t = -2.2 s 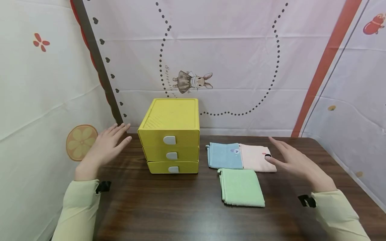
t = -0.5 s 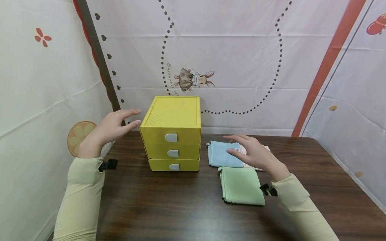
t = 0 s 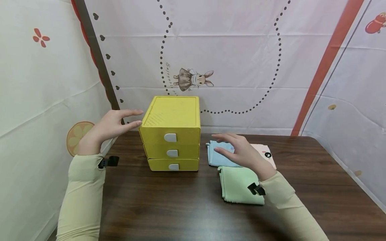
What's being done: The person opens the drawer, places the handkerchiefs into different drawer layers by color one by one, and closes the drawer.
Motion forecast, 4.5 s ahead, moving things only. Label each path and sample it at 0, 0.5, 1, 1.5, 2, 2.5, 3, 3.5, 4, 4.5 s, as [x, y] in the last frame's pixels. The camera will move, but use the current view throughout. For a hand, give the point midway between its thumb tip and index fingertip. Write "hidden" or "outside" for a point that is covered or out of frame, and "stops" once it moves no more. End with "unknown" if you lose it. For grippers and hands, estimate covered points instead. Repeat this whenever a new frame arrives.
yellow drawer with white handle: [170, 137] [170, 137] [170, 137] [170, 137] [170, 137] [170, 137] [170, 137] [169, 140] [168, 144] [167, 150]
right hand: [212, 144] [199, 145] [193, 145] [181, 144] [172, 145] [172, 143] [171, 143] [170, 148] [168, 155] [168, 164]

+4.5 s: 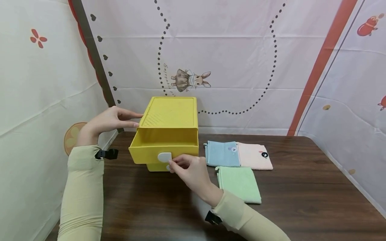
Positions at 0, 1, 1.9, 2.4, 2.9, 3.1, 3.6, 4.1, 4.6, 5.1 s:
yellow drawer with white handle: [165, 149] [163, 155] [162, 160] stops
right hand: [165, 164] [163, 172] [163, 180] [167, 181] [185, 184] [193, 185] [206, 181] [224, 178] [239, 176] [248, 177]

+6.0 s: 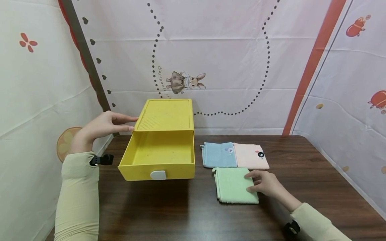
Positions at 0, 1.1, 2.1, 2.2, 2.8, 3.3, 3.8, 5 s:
folded green handkerchief: [236, 185] [235, 185] [232, 184] [232, 183] [234, 179] [233, 172] [234, 164] [229, 146]
right hand: [244, 185] [242, 181] [239, 177] [239, 177] [240, 171] [241, 165] [243, 158] [240, 139]

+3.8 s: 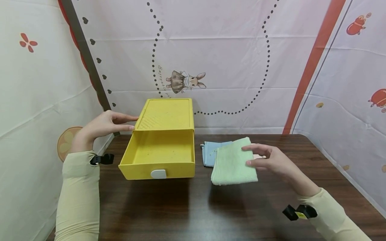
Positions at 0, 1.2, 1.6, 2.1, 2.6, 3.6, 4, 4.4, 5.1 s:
folded green handkerchief: [233, 163] [228, 145] [226, 142] [221, 135] [210, 131] [191, 136] [189, 139] [186, 141] [181, 142]
right hand: [243, 157] [240, 138] [238, 133] [232, 126] [221, 121] [201, 126] [196, 129] [193, 131] [187, 133]

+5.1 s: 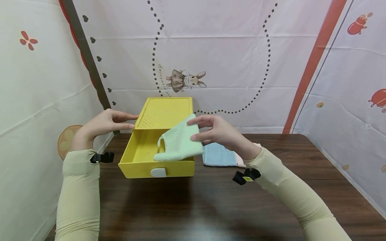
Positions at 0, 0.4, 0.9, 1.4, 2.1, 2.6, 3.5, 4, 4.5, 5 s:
folded green handkerchief: [181, 141] [180, 142] [180, 142] [178, 143] [172, 144] [173, 145] [170, 146] [169, 147] [166, 148] [164, 149]
right hand: [187, 132] [185, 134] [189, 135] [186, 137] [180, 140] [182, 142] [178, 143] [177, 144] [176, 147] [175, 146]

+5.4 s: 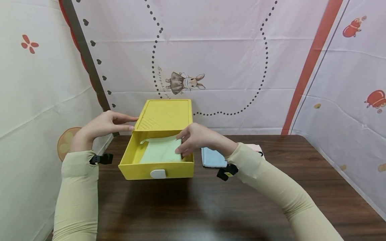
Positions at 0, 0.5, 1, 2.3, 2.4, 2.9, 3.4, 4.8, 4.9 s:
right hand: [173, 146] [173, 146] [173, 146] [178, 140] [178, 139] [176, 142] [175, 154] [165, 185] [164, 185]

